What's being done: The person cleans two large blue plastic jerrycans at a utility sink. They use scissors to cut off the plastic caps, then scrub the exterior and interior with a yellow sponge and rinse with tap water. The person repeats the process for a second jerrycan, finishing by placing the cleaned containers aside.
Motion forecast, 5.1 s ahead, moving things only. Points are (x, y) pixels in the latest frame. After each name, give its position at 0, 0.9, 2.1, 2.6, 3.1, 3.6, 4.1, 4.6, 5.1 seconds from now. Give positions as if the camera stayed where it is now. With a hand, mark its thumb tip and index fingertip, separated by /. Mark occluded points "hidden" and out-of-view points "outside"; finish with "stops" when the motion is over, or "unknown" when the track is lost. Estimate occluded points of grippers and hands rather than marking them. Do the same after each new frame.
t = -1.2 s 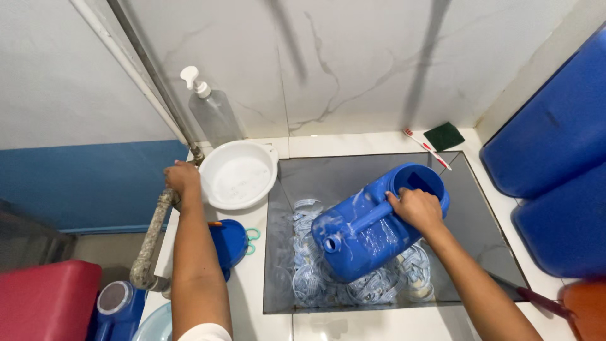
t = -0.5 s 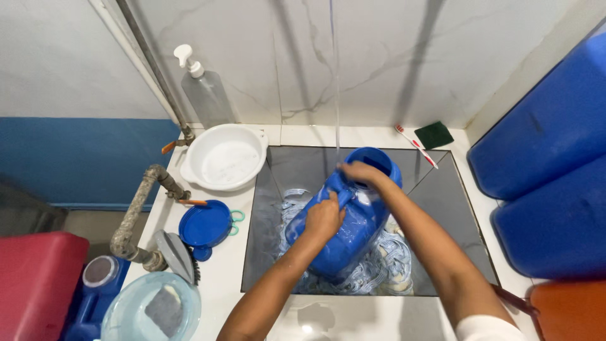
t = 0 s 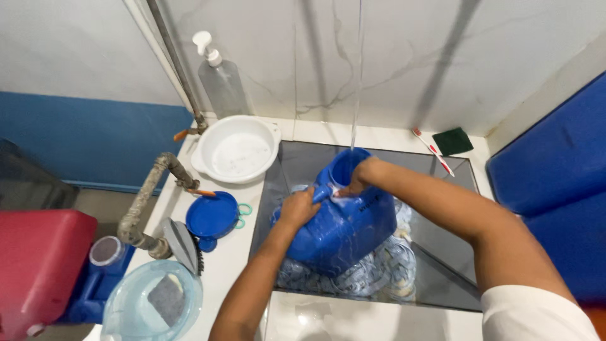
blue jerrycan with open wide mouth: (339, 216) (335, 214) (341, 212) (365, 200) (352, 202) (381, 209) (391, 211) (355, 213) (345, 206)
red and white toothbrush: (433, 152) (433, 152) (433, 152) (433, 152) (419, 134) (427, 211) (434, 211) (397, 164) (384, 166)
left hand: (321, 205)/(313, 191) (322, 194)/(307, 194) (324, 193)/(311, 183) (357, 175)/(351, 163) (338, 185)/(326, 177) (394, 194)/(385, 180) (402, 195)/(391, 184) (346, 195)/(331, 191) (333, 186)/(319, 185)
right hand: (332, 194)/(346, 185) (345, 137)/(340, 142) (348, 138)/(343, 143) (371, 129)/(365, 130) (424, 150)/(423, 138) (429, 228)/(421, 198) (440, 232)/(433, 204) (397, 186)/(390, 172) (391, 176)/(378, 164)

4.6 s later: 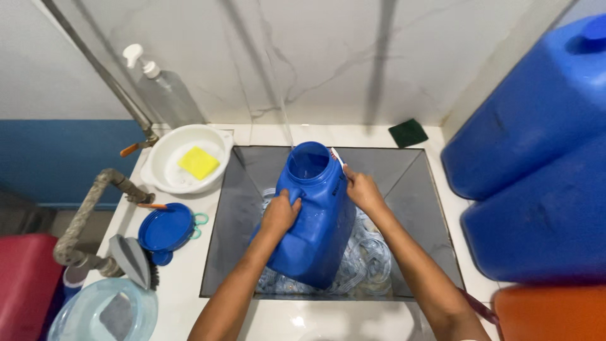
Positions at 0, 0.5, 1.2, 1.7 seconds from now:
blue jerrycan with open wide mouth: (310, 218) (299, 212) (300, 222) (292, 228)
red and white toothbrush: (343, 166) (329, 170) (346, 133) (343, 133)
left hand: (299, 201)/(285, 198) (285, 193)/(273, 193) (281, 202)/(268, 205) (264, 209)/(257, 211)
right hand: (349, 187)/(342, 174) (340, 178)/(328, 167) (321, 139)/(313, 134) (291, 148)/(289, 155)

